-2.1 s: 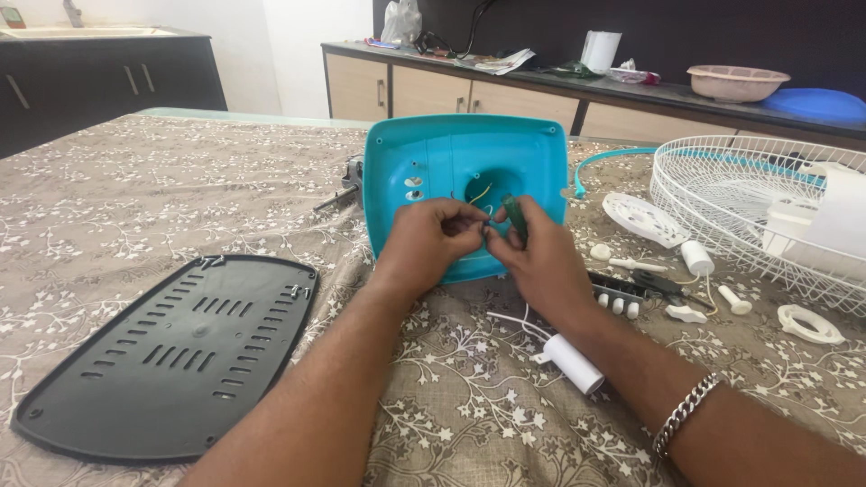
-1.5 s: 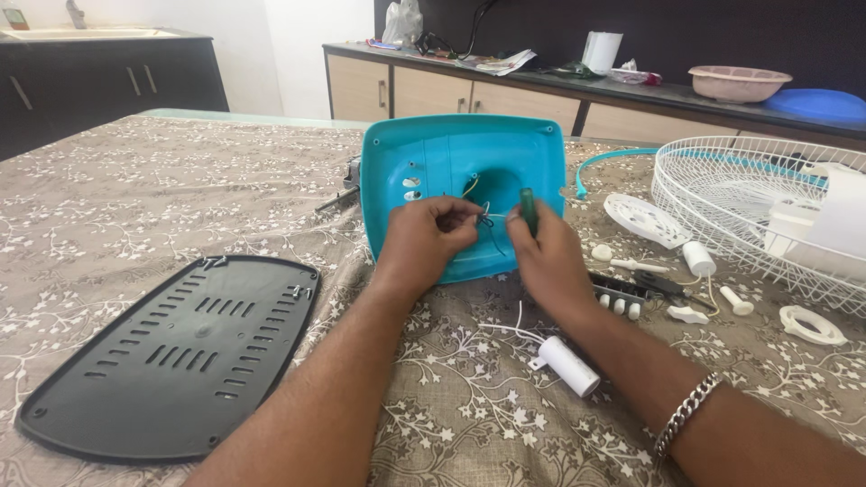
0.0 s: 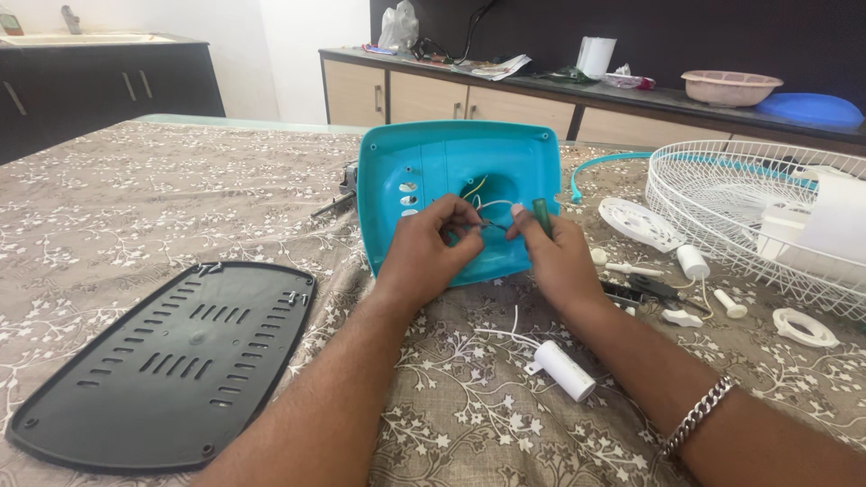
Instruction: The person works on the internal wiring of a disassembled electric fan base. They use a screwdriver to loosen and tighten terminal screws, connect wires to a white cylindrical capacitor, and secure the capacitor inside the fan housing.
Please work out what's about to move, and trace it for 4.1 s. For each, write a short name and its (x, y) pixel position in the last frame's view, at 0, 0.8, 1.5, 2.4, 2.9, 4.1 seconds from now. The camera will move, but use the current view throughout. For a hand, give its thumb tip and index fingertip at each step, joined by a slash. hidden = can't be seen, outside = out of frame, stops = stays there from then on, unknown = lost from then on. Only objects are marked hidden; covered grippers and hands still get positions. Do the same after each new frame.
green-handled screwdriver: (543, 219) (521, 248) (532, 221) (531, 234) (541, 226) (539, 228)
right hand: (517, 212)/(509, 243) (494, 218)/(492, 231) (511, 221)/(508, 209) (503, 230)/(492, 229) (503, 226)/(502, 219) (492, 228)/(500, 224)

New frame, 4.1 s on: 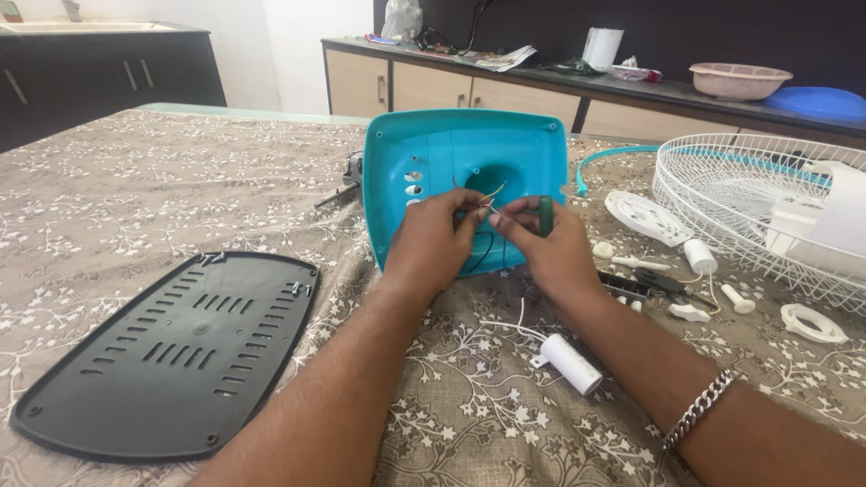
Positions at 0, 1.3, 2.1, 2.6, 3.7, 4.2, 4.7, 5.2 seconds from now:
teal plastic fan base: (464, 192) (468, 192) (476, 189) (469, 192) (453, 192) (446, 193) (461, 184) (461, 184)
green-handled screwdriver: (545, 219) (540, 224) (552, 226) (543, 247) (594, 230) (575, 247) (556, 292) hidden
bunch of thin coloured wires: (490, 207) (491, 207) (502, 212) (502, 218) (497, 223) (505, 227) (505, 207) (505, 207)
left hand: (482, 213)/(482, 202) (478, 207)/(476, 202) (508, 232)/(492, 241) (490, 242)/(495, 199) (501, 239)/(490, 227) (489, 261)/(489, 228) (528, 327)/(522, 273) (517, 318)/(516, 309)
right hand: (498, 219)/(506, 215) (503, 208)/(516, 204) (515, 207)/(526, 214) (516, 205)/(515, 214) (623, 148)/(600, 165) (547, 236)/(522, 205) (553, 309)/(536, 269) (536, 336)/(540, 313)

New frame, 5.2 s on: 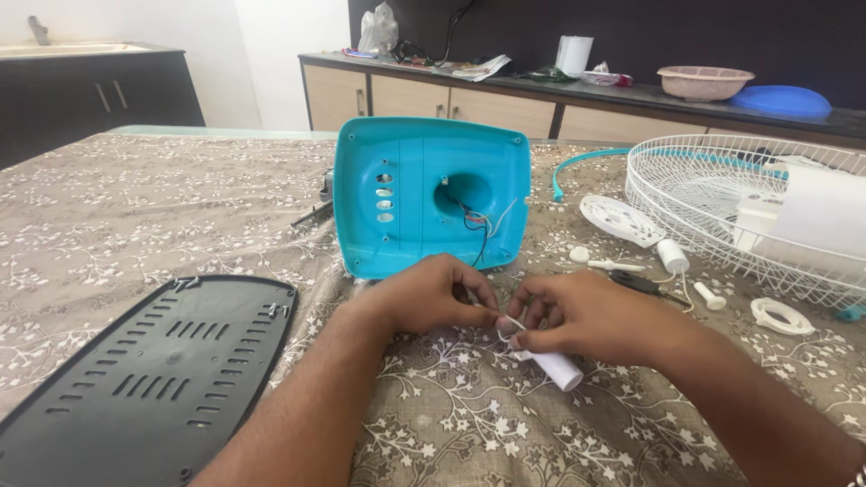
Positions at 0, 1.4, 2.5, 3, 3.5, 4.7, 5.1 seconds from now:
green-handled screwdriver: hidden (569, 224) (467, 244) (483, 265) stops
white cylindrical capacitor with two leads: (555, 364) (436, 322) (416, 290) (419, 293) (418, 295) (418, 297) (413, 301)
left hand: (494, 327)/(494, 318) (475, 282)/(477, 272) (437, 220)/(443, 205) (451, 228)/(453, 219) (454, 234)/(459, 223) (451, 234)/(457, 227) (452, 238)/(454, 229)
right hand: (512, 345)/(517, 322) (561, 218)/(553, 223) (467, 236)/(454, 230) (477, 235)/(460, 255) stops

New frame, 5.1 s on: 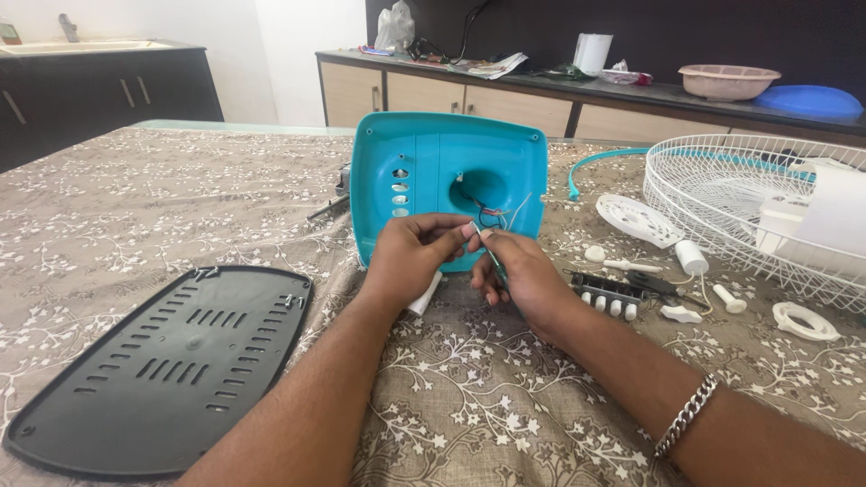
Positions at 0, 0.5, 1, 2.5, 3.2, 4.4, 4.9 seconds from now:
right hand: (488, 234)/(471, 251) (492, 230)/(475, 248) (485, 233)/(471, 255) (499, 227)/(483, 241) (487, 236)/(472, 254) (484, 237)/(470, 258) (501, 223)/(485, 238)

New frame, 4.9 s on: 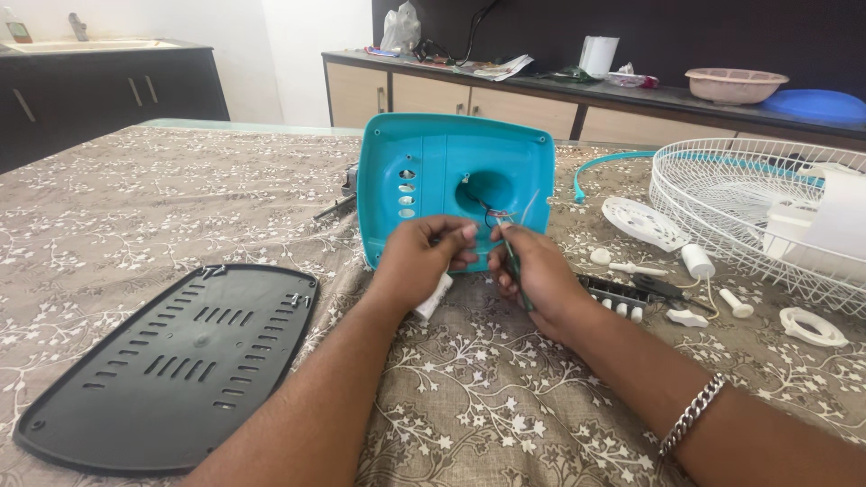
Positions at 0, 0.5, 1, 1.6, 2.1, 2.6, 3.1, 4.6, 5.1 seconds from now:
green-handled screwdriver: (513, 264) (501, 241) (503, 243) (501, 270) stops
white cylindrical capacitor with two leads: (433, 296) (458, 281) (469, 289) (447, 287) stops
left hand: (469, 230)/(475, 227) (443, 208)/(454, 202) (468, 230)/(439, 193) (471, 235)/(471, 223) (469, 232)/(470, 227) (469, 234)/(471, 229) (473, 237)/(475, 231) (468, 236)/(471, 225) (466, 236)/(469, 225)
right hand: (507, 225)/(491, 240) (474, 241)/(479, 251) (471, 250)/(472, 243) (490, 237)/(471, 250) (488, 241)/(472, 256) stops

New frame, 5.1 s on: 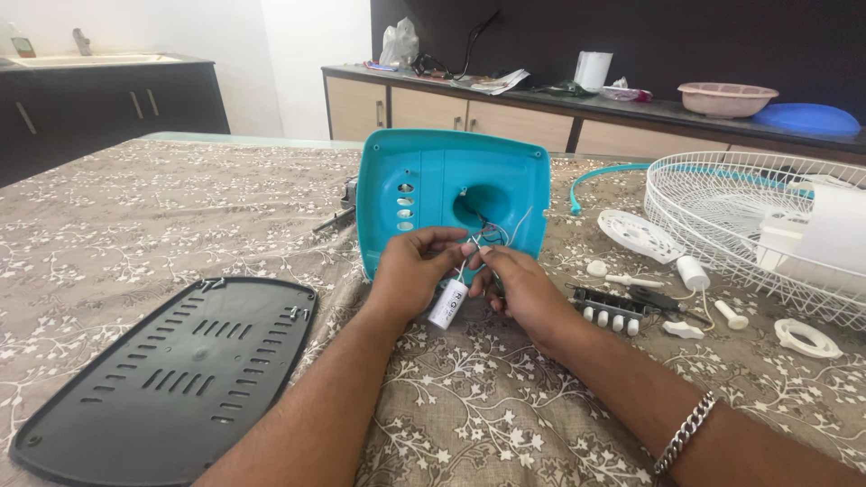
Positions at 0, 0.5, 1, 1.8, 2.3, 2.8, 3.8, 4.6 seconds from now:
green-handled screwdriver: (495, 284) (489, 283) (489, 282) (486, 284) (485, 284) (485, 285) (498, 281) (479, 293)
white cylindrical capacitor with two leads: (448, 303) (452, 298) (403, 299) (432, 310) (438, 312) (439, 312) (454, 310) (490, 267)
left hand: (463, 249)/(467, 239) (454, 236)/(456, 231) (438, 240)/(444, 223) (459, 259)/(461, 251) (458, 257)/(458, 251) (458, 256)/(460, 248) (458, 241)/(461, 240) (435, 207)/(434, 217)
right hand: (489, 251)/(473, 269) (483, 258)/(477, 281) (485, 258)/(473, 279) (477, 260)/(471, 286) (479, 261)/(471, 285) (477, 259)/(471, 283) (490, 292)/(495, 271) (473, 263)/(484, 252)

